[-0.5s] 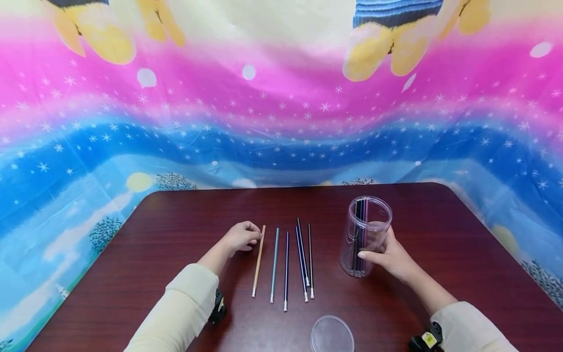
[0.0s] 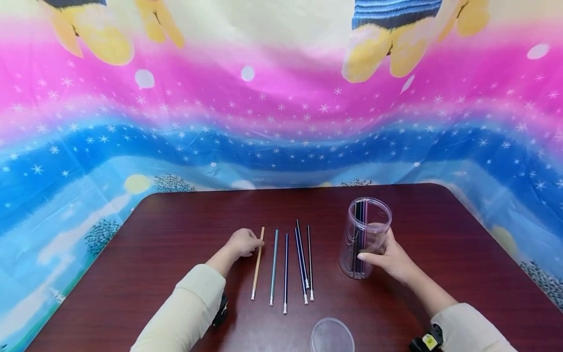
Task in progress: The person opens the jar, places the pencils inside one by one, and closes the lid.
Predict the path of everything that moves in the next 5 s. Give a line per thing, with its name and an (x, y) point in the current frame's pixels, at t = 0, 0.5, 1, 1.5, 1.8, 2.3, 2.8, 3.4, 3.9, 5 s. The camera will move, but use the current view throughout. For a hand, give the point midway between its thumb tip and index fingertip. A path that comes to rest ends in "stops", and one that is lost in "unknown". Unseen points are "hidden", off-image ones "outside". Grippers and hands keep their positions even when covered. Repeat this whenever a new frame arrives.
yellow pencil: (258, 263) (257, 263) (253, 261) (250, 258) (253, 250) (266, 237) (282, 227) (308, 208) (326, 182) (364, 168)
left hand: (263, 246) (263, 249) (259, 246) (257, 239) (260, 231) (273, 216) (291, 202) (311, 178) (330, 152) (371, 138)

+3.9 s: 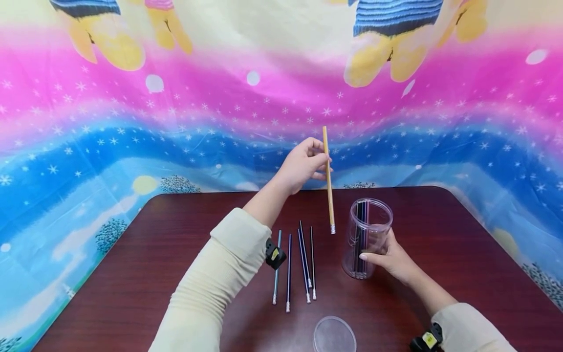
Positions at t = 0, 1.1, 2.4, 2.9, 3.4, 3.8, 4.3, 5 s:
yellow pencil: (329, 180) (365, 166) (373, 197) (369, 203) (368, 240) stops
left hand: (332, 153) (373, 139) (386, 186) (386, 191) (386, 194) (381, 191) (359, 192) (316, 210)

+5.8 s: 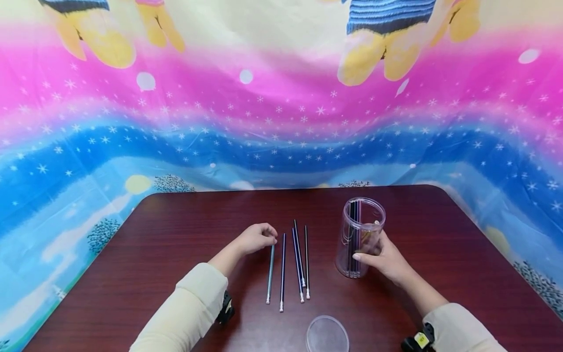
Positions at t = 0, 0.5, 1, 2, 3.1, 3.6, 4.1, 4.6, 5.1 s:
teal pencil: (271, 266) (271, 266) (271, 266) (259, 261) (274, 234) (290, 209) (316, 187) (343, 162) (371, 158)
left hand: (279, 239) (274, 244) (275, 247) (270, 241) (283, 209) (299, 181) (326, 158) (350, 132) (380, 133)

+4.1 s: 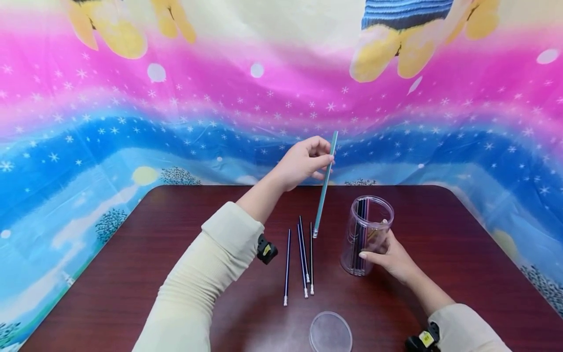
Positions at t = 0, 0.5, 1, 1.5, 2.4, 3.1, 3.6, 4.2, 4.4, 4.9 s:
teal pencil: (325, 184) (355, 160) (383, 157) (388, 172) (380, 193) (372, 215) (375, 221) (376, 221) (376, 221) (371, 222)
left hand: (336, 155) (364, 130) (393, 131) (403, 154) (394, 184) (388, 191) (384, 188) (394, 202) (393, 204) (383, 204)

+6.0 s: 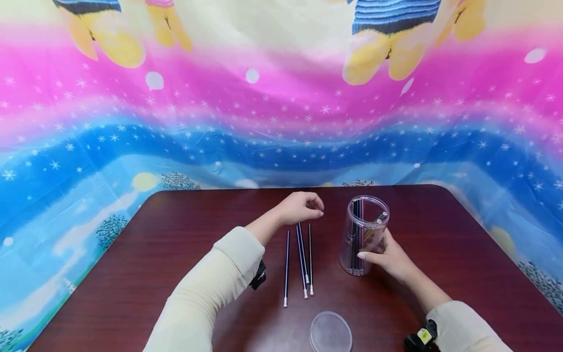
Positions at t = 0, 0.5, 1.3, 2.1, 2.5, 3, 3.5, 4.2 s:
dark blue pencil: (287, 269) (287, 269) (287, 266) (271, 261) (277, 242) (298, 210) (332, 175) (360, 168)
left hand: (326, 212) (300, 233) (293, 246) (284, 238) (285, 215) (301, 177) (334, 141) (361, 141)

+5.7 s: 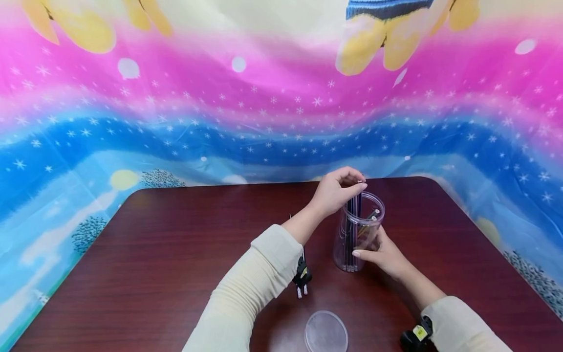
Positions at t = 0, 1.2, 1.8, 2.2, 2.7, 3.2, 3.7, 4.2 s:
dark blue pencil: (357, 215) (354, 229) stops
blue striped pencil: (298, 289) (298, 289) (298, 289) (298, 289) (298, 289) (293, 260) (275, 258) (267, 258)
left hand: (369, 184) (339, 190) (308, 214) (295, 229) (292, 237) (292, 237) (288, 238) (285, 226)

